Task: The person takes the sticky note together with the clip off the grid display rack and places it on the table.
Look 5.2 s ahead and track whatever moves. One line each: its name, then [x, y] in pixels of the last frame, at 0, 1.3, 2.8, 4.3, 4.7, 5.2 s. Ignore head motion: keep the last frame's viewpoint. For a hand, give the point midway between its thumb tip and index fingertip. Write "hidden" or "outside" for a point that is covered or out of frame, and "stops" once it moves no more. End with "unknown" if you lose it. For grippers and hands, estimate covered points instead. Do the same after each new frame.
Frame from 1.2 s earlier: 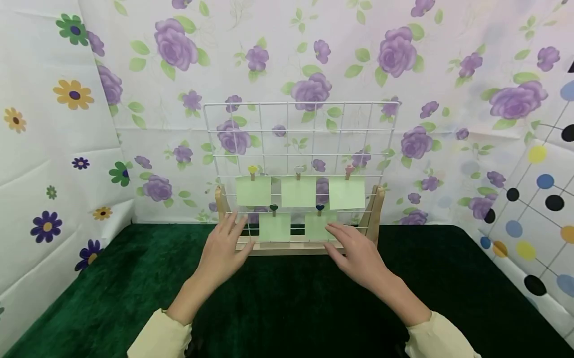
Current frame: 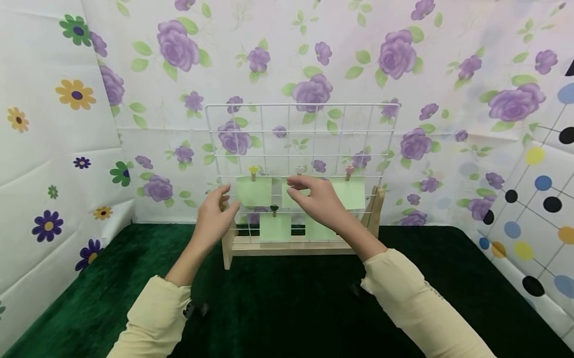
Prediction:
right hand: [284, 184] [263, 169] [249, 167] [245, 171] [243, 167] [243, 165]

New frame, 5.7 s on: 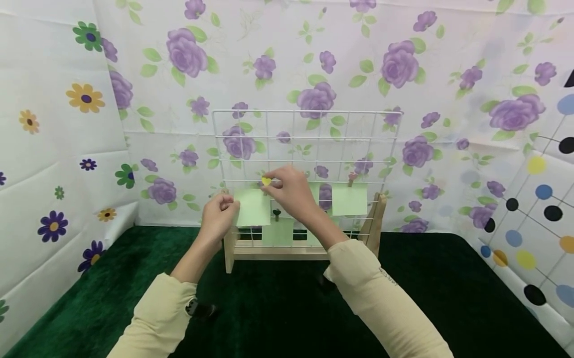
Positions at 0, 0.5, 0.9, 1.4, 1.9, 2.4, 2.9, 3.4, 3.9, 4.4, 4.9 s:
light green sticky note: [253, 208] [256, 226] [252, 238] [253, 253] [238, 265] [218, 271] [209, 272] [200, 275] [195, 277] stops
yellow heart clip: [266, 183] [282, 204] [298, 215] [318, 229] [347, 243] [370, 253] [391, 257] [398, 265] [396, 274] stops
left hand: [235, 200] [237, 215] [235, 225] [235, 237] [218, 250] [198, 257] [188, 258] [180, 261] [174, 265] stops
right hand: [259, 183] [275, 203] [291, 214] [311, 228] [338, 239] [362, 247] [380, 250] [387, 259] [386, 268] stops

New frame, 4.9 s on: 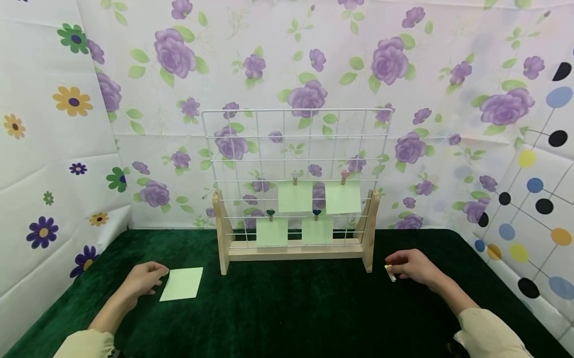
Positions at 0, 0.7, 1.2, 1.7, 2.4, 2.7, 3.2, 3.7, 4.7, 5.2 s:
left hand: [167, 266] [185, 246] [211, 236] [236, 226] [266, 210] [271, 204] [276, 195] [278, 191] [279, 189] [280, 187]
right hand: [381, 262] [384, 238] [372, 232] [352, 220] [325, 194] [317, 187] [300, 177] [293, 171] [287, 173] [287, 173]

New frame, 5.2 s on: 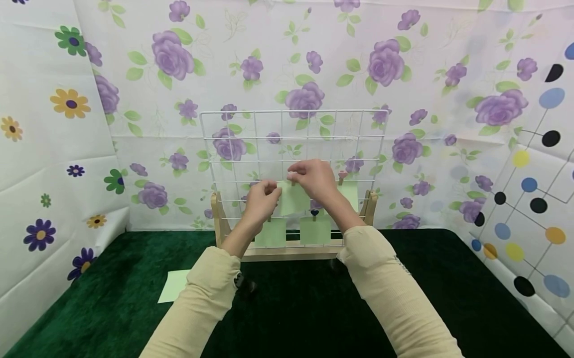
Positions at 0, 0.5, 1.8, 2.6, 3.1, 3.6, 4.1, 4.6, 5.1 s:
light green sticky note: [293, 198] [294, 199] [281, 213] [265, 239] [248, 251] [233, 268] [224, 280] [219, 284] [216, 286]
white heart clip: [292, 178] [292, 177] [297, 181] [311, 204] [315, 215] [326, 234] [352, 247] [381, 257] [398, 264]
left hand: [278, 188] [277, 188] [264, 200] [249, 222] [234, 235] [218, 253] [210, 265] [205, 269] [204, 270]
right hand: [285, 174] [285, 174] [291, 180] [304, 201] [309, 212] [320, 229] [344, 241] [372, 250] [388, 258]

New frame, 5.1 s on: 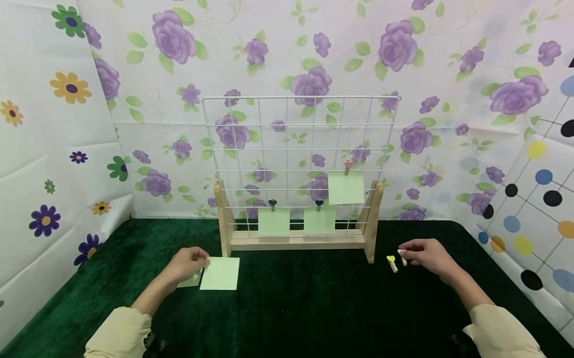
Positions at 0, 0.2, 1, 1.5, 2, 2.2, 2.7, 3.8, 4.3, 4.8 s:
left hand: [207, 258] [207, 258] [208, 261] [207, 261] [202, 251] [205, 247] [221, 243] [276, 221] [298, 212] [312, 191]
right hand: [393, 249] [395, 251] [394, 255] [394, 253] [396, 243] [393, 238] [391, 225] [375, 185] [361, 178] [353, 168]

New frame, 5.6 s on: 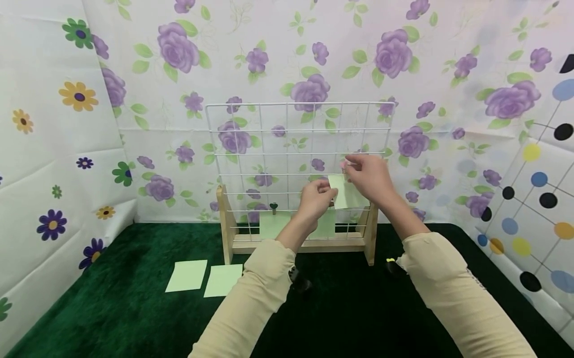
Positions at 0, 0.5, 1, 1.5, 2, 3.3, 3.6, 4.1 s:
light green sticky note: [347, 192] [347, 193] [345, 192] [345, 192] [345, 192] [331, 210] [320, 223] [307, 230]
pink heart clip: [346, 169] [344, 170] [345, 171] [345, 172] [346, 172] [352, 178] [353, 191] [358, 204]
left hand: [331, 186] [330, 186] [325, 185] [325, 186] [326, 186] [311, 201] [302, 207] [286, 223]
right hand: [339, 162] [336, 168] [336, 168] [337, 169] [338, 169] [346, 176] [346, 188] [350, 200]

